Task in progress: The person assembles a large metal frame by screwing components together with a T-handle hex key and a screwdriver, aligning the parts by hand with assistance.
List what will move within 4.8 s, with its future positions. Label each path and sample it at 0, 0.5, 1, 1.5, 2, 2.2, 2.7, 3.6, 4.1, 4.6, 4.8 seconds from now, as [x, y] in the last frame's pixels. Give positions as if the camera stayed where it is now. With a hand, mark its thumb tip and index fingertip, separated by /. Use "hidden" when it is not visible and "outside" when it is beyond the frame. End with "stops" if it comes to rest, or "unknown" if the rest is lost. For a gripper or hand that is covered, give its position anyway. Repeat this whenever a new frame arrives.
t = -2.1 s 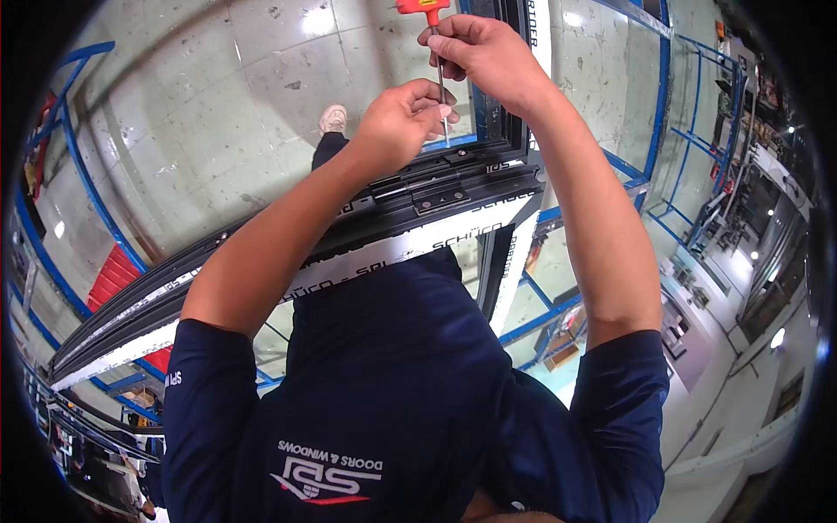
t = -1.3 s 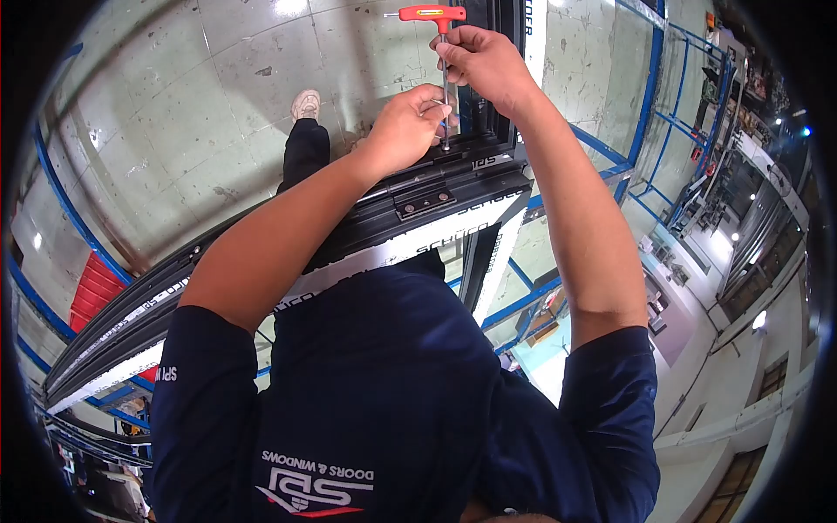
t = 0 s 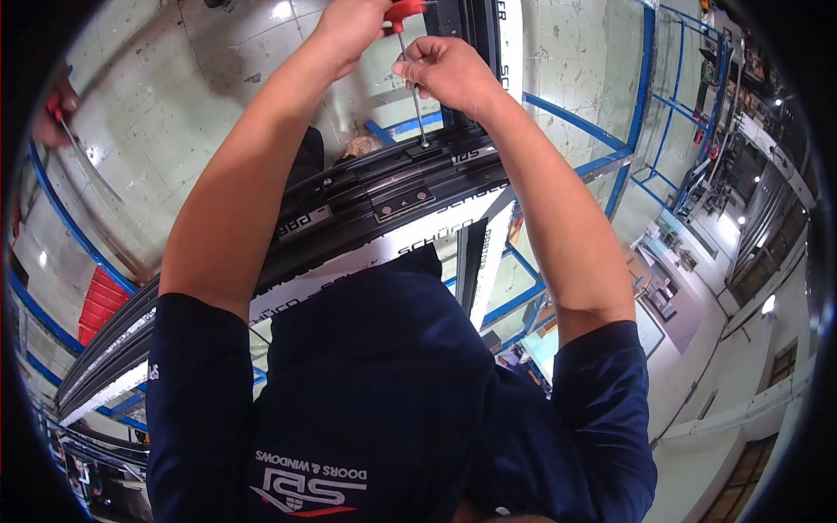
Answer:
red T-handle hex key: [399, 24] [414, 27] [401, 25] [397, 32] [408, 25] [407, 23] [408, 24] [410, 49] [410, 61] stops
left hand: outside outside outside/[400, 7] [418, 12]/[420, 0] outside/[407, 2] outside outside/[414, 7] outside/[413, 13] outside/[427, 13] outside/[440, 19] [420, 5]/[411, 28]
right hand: [390, 69]/[407, 74] [399, 66]/[427, 71] [396, 76]/[420, 79] [391, 83]/[417, 83] [396, 84]/[428, 82] [396, 87]/[427, 85] [396, 90]/[428, 88] [398, 98]/[427, 98] [399, 103]/[427, 101] [398, 105]/[425, 101] [414, 103]/[435, 100]

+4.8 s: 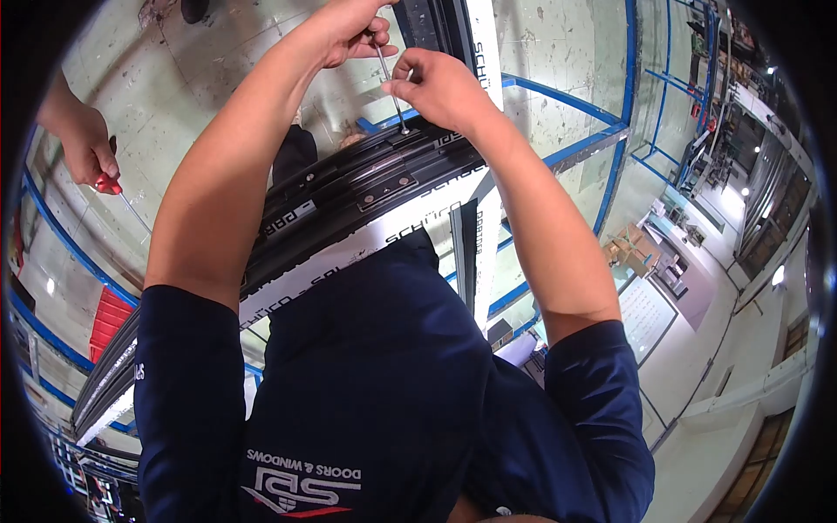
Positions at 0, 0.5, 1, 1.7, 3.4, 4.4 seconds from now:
red T-handle hex key: [381, 55] [384, 59] outside [553, 361] hidden hidden
black metal door sash frame with white tape: [337, 255] [337, 255] [337, 255] [337, 255] [261, 380] [300, 456]
hanging air hose with black coupling: hidden hidden hidden [396, 394] [301, 499] outside
left hand: outside/[378, 17] outside/[385, 13] outside [537, 360]/[565, 350] [368, 354]/[368, 354] [426, 410]/[434, 415]
right hand: [388, 90]/[410, 85] [467, 111]/[471, 109] [509, 224]/[517, 213] [414, 334]/[412, 328] [331, 458]/[327, 449] outside

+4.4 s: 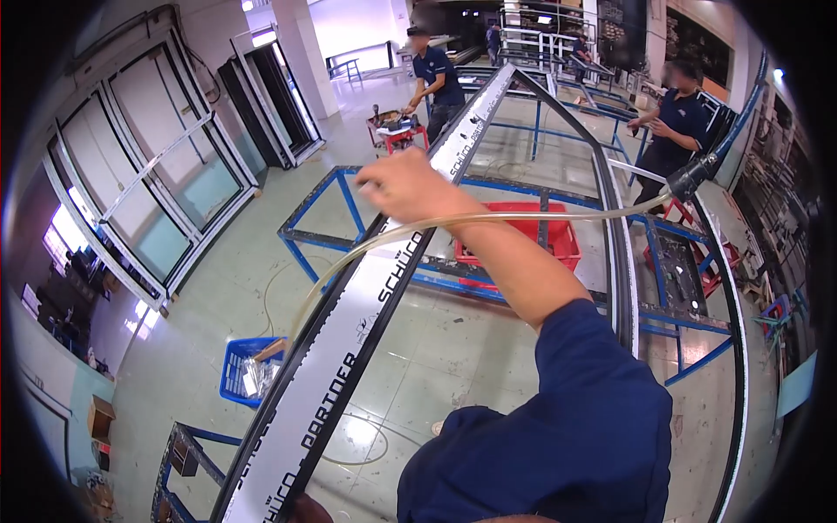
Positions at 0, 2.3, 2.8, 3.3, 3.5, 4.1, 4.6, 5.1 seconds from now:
red T-handle hex key: hidden hidden hidden [639, 369] [618, 345] [601, 298] hidden hidden
black metal door sash frame with white tape: [379, 281] [650, 305] [672, 304] [701, 302] [702, 276] [664, 352] [688, 396] [647, 393]
hanging air hose with black coupling: [549, 216] [599, 247] [599, 247] [599, 247] [599, 247] hidden hidden hidden
left hand: [304, 488]/[282, 480] [310, 411]/[287, 368] unknown
right hand: [368, 194]/[362, 181] [714, 110]/[703, 50] unknown

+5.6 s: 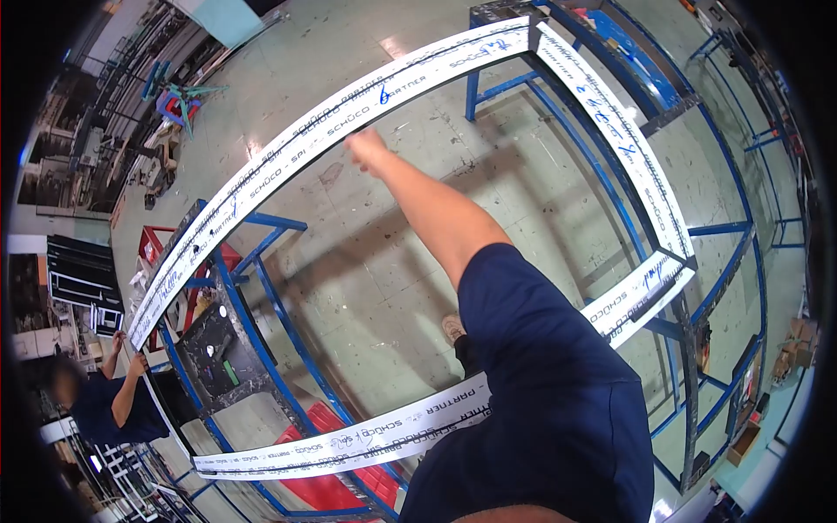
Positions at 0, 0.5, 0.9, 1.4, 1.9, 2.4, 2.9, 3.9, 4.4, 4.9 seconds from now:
red T-handle hex key: hidden [306, 502] [515, 478] [697, 322] [696, 231] [684, 231] stops
left hand: [342, 497]/[333, 500] [306, 491]/[287, 486] [531, 479]/[505, 457] [673, 337]/[654, 295] [624, 329]/[612, 284] [632, 316]/[615, 270] stops
right hand: [345, 142]/[352, 138] [458, 398]/[452, 380] [524, 486]/[524, 468] [692, 326]/[704, 311] [691, 233]/[695, 229] [682, 234]/[684, 231] stops

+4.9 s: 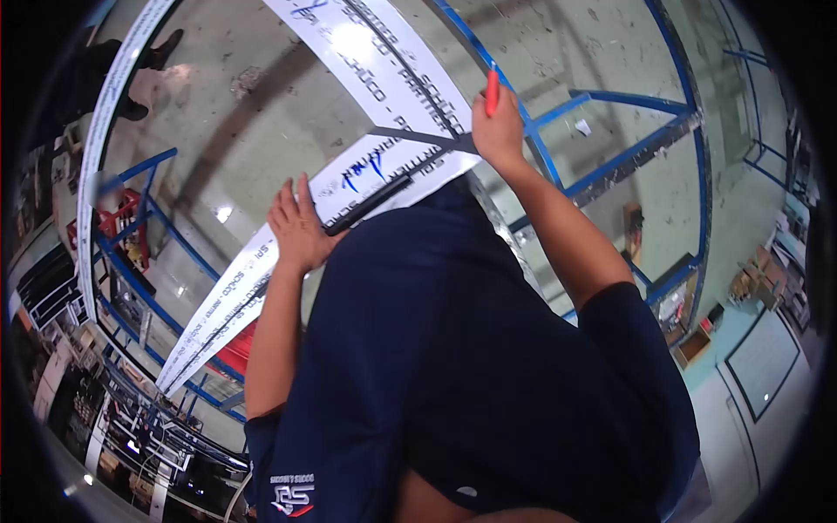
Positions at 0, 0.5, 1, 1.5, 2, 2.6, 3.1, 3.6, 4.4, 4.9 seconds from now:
red T-handle hex key: [492, 93] [491, 92] [474, 113] [466, 106] [461, 105] [456, 105] [453, 103] [474, 120] [454, 319] [447, 341]
right hand: [478, 96]/[489, 90] [477, 100]/[487, 96] [459, 136]/[476, 123] [456, 129]/[470, 106] [455, 133]/[464, 108] [455, 133]/[464, 109] [456, 132]/[462, 108] [470, 143]/[486, 125] [442, 322]/[456, 318] [435, 346]/[449, 340]

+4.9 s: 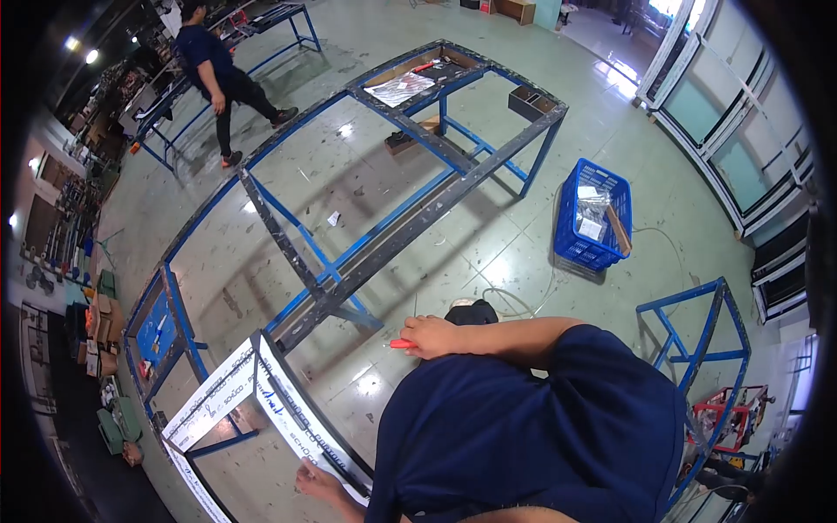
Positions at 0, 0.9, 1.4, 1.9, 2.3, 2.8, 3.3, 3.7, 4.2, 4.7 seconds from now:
red T-handle hex key: [403, 344] [487, 224] [470, 220] [445, 262] [402, 333] [354, 384] [238, 354] [231, 340] [244, 338] [244, 339]
hanging air hose with black coupling: hidden hidden hidden [548, 519] outside outside stops
left hand: [306, 458]/[301, 465] [185, 254]/[150, 219] [144, 450]/[75, 381] unknown
right hand: [408, 356]/[407, 341] [489, 231]/[490, 223] [475, 227]/[473, 221] [453, 269]/[448, 261] [406, 346]/[399, 334] [357, 396]/[353, 383] [242, 367]/[236, 357] [233, 352]/[228, 337] [245, 349]/[242, 336] [244, 349]/[243, 337]

